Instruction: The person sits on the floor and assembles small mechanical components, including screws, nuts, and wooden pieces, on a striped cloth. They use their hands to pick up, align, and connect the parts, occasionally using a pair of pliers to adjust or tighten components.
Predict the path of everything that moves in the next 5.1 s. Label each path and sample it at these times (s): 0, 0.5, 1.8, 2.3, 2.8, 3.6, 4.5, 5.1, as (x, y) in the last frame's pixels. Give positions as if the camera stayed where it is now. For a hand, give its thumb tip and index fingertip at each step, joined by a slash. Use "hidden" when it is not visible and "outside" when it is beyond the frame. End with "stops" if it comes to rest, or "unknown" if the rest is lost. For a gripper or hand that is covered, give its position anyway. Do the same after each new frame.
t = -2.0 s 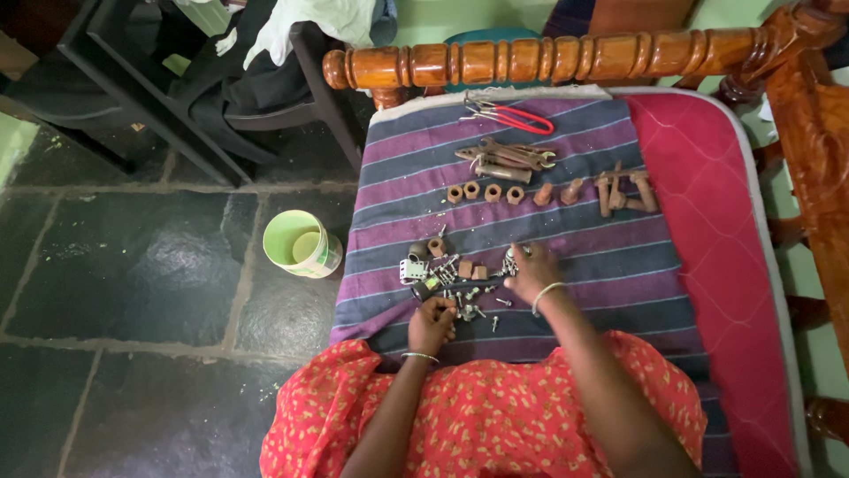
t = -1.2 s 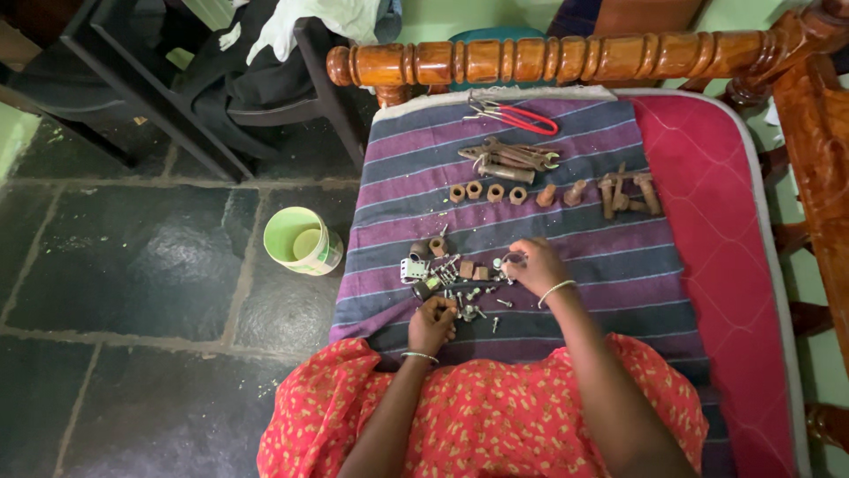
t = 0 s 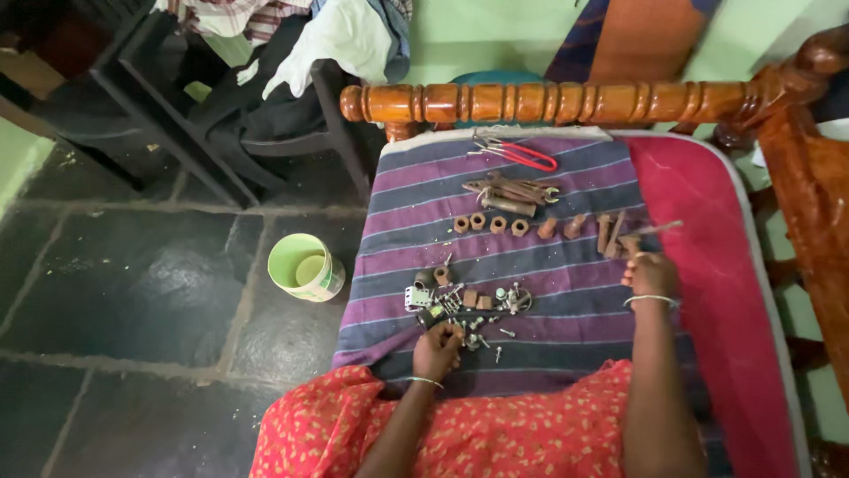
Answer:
rusty bolt with lever nut: (634, 244) (448, 345) (473, 307) (435, 374) (469, 305) (441, 341) (448, 336) (446, 335)
left hand: (461, 333)/(461, 335) (428, 331)/(447, 332) (459, 335)/(452, 341) (425, 322)/(424, 325) (440, 324)/(451, 343) (429, 309)/(448, 322) (435, 320)/(441, 312) (428, 310)/(446, 321)
right hand: (629, 252)/(629, 262) (458, 345)/(457, 352) (488, 298)/(492, 317) (446, 374)/(458, 384) (484, 300)/(473, 317) (456, 350)/(454, 358) (460, 344)/(458, 345) (469, 325)/(455, 344)

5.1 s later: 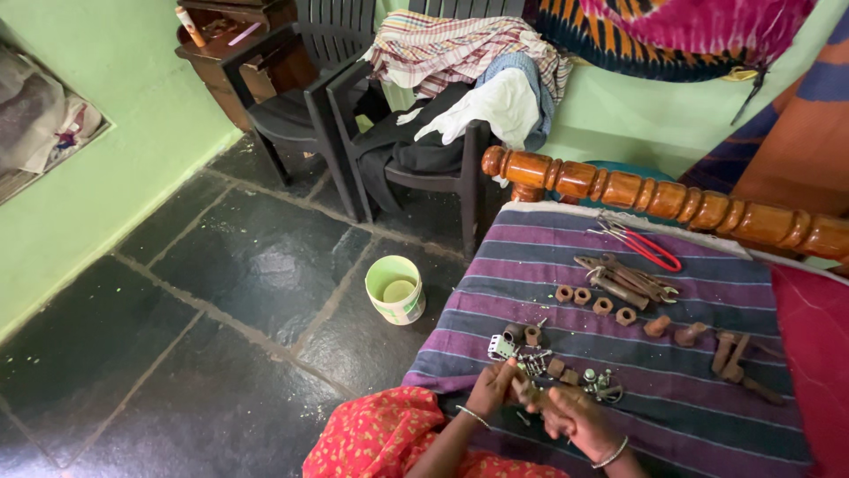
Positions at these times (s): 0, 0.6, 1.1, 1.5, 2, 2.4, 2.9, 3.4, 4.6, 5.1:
rusty bolt with lever nut: (527, 392) (539, 378) (519, 418) (553, 376) (544, 379) (549, 345) (547, 287) (535, 291) stops
rusty bolt with lever nut: (738, 373) (738, 373) (738, 373) (738, 373) (738, 373) (738, 373) (738, 373) (738, 373) (696, 372) (555, 406)
left hand: (512, 362)/(525, 380) (525, 379)/(528, 384) (513, 370)/(534, 400) (529, 392)/(532, 399) (494, 362)/(514, 379) (525, 378)/(540, 399) (537, 384)/(542, 397) (536, 383)/(541, 395) (543, 401)/(542, 393) (533, 420)/(532, 415)
right hand: (556, 390)/(534, 404) (551, 395)/(551, 409) (526, 442)/(526, 462) (566, 393)/(544, 418) (558, 393)/(547, 400) (560, 372)/(554, 358) (548, 300)/(555, 289) (541, 306)/(545, 293) (692, 378)/(690, 384) (563, 404)/(562, 417)

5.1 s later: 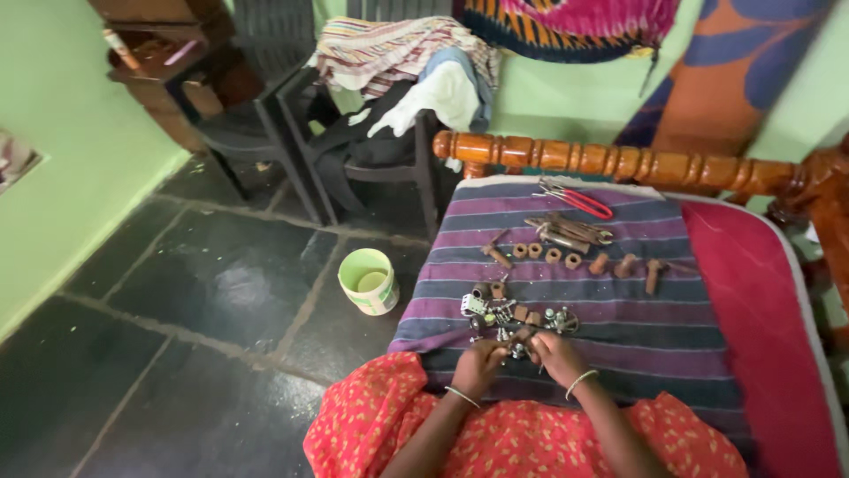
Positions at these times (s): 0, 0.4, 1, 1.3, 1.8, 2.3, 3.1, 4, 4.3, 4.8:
rusty bolt with lever nut: (521, 339) (505, 369) (506, 332) (513, 339) (480, 371) (512, 326) (490, 353) (511, 339) (497, 361) (484, 366)
left hand: (504, 352)/(503, 350) (498, 351)/(496, 347) (485, 338)/(498, 354) (491, 342)/(498, 337) (477, 333)/(486, 338) (492, 344)/(493, 346) (479, 335)/(482, 336) (496, 347)/(485, 352) (482, 338)/(479, 352) (475, 332)/(483, 353)
right hand: (528, 338)/(529, 351) (512, 384)/(505, 370) (514, 336)/(509, 351) (508, 351)/(521, 351) (492, 376)/(499, 384) (519, 330)/(523, 348) (510, 353)/(503, 372) (514, 343)/(522, 356) (499, 369)/(518, 376) (508, 360)/(505, 382)

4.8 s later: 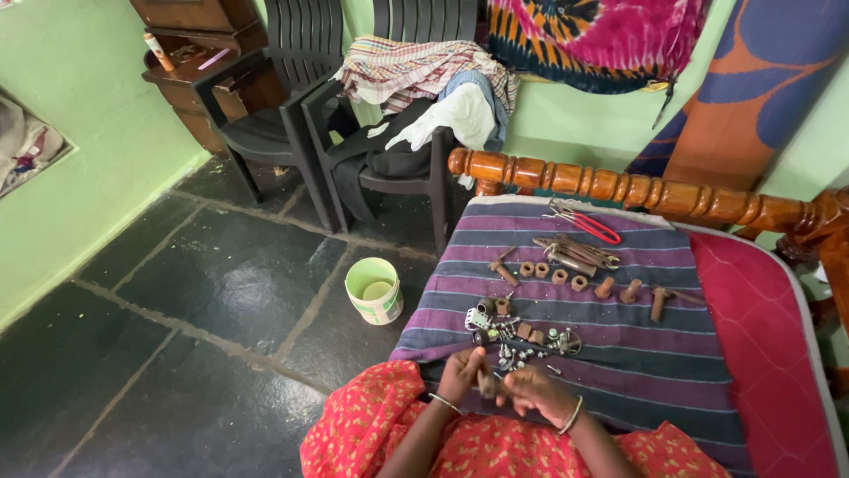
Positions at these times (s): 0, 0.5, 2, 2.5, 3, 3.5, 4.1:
rusty bolt with lever nut: (487, 384) (511, 345) (509, 356) (491, 379) (503, 357) (509, 350) (490, 373)
left hand: (479, 349)/(486, 370) (492, 358)/(492, 368) (493, 361)/(491, 361) (488, 357)/(484, 367) (490, 357)/(498, 360) (482, 352)/(496, 367) (472, 347)/(494, 362)
right hand: (511, 379)/(506, 401) (522, 352)/(518, 369) (513, 364)/(514, 374) (498, 398)/(513, 405) (517, 368)/(514, 393) (526, 351)/(522, 362) (505, 382)/(512, 404)

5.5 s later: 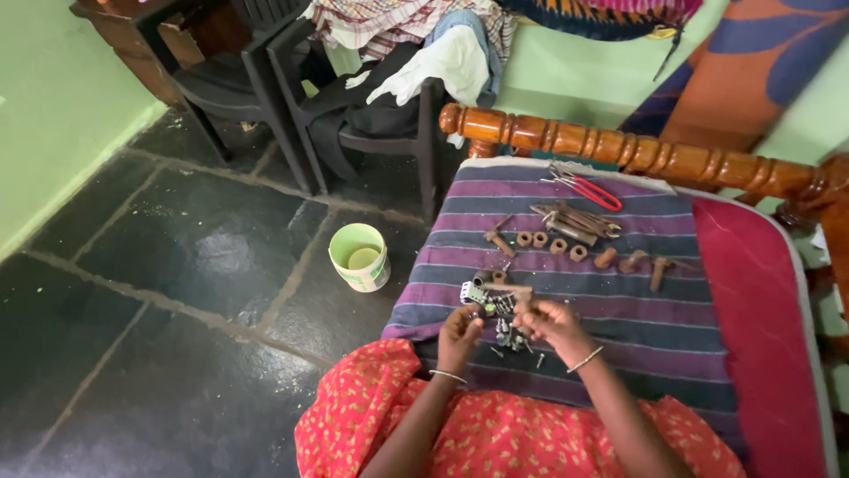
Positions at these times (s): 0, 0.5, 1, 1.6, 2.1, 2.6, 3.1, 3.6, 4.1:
rusty bolt with lever nut: (521, 295) (525, 227) (513, 229) (510, 216) stops
rusty bolt with lever nut: (659, 267) (659, 267) (659, 267) (659, 267) (659, 267) (673, 268) (621, 291) (523, 346) (506, 375)
left hand: (479, 321)/(479, 311) (503, 336)/(501, 329) (503, 340)/(500, 335) (503, 336)/(501, 332) (502, 341)/(499, 334) (500, 342)/(498, 334) (504, 344)/(503, 335) (497, 354)/(504, 364) (483, 344)/(492, 343)
right hand: (527, 316)/(518, 313) (528, 238)/(521, 239) (525, 224)/(522, 222) (519, 215)/(514, 208) (683, 284)/(683, 287) (663, 276)/(673, 277) (649, 290)/(636, 295) (538, 327)/(532, 334) (508, 352)/(525, 374)

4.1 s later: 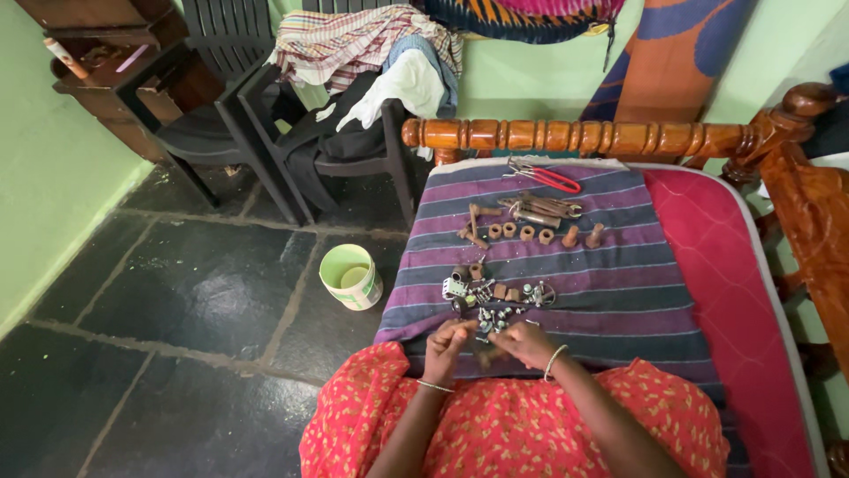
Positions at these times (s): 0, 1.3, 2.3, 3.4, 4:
rusty bolt with lever nut: (487, 355) (474, 345) (489, 330) (487, 313) (466, 354)
left hand: (463, 331)/(473, 329) (462, 328)/(476, 329) (465, 334)/(466, 345) (473, 338)/(475, 337) (447, 326)/(475, 323)
right hand: (490, 336)/(509, 354) (482, 363)/(488, 360) (498, 326)/(496, 337) (507, 313)/(501, 329) (478, 362)/(492, 375)

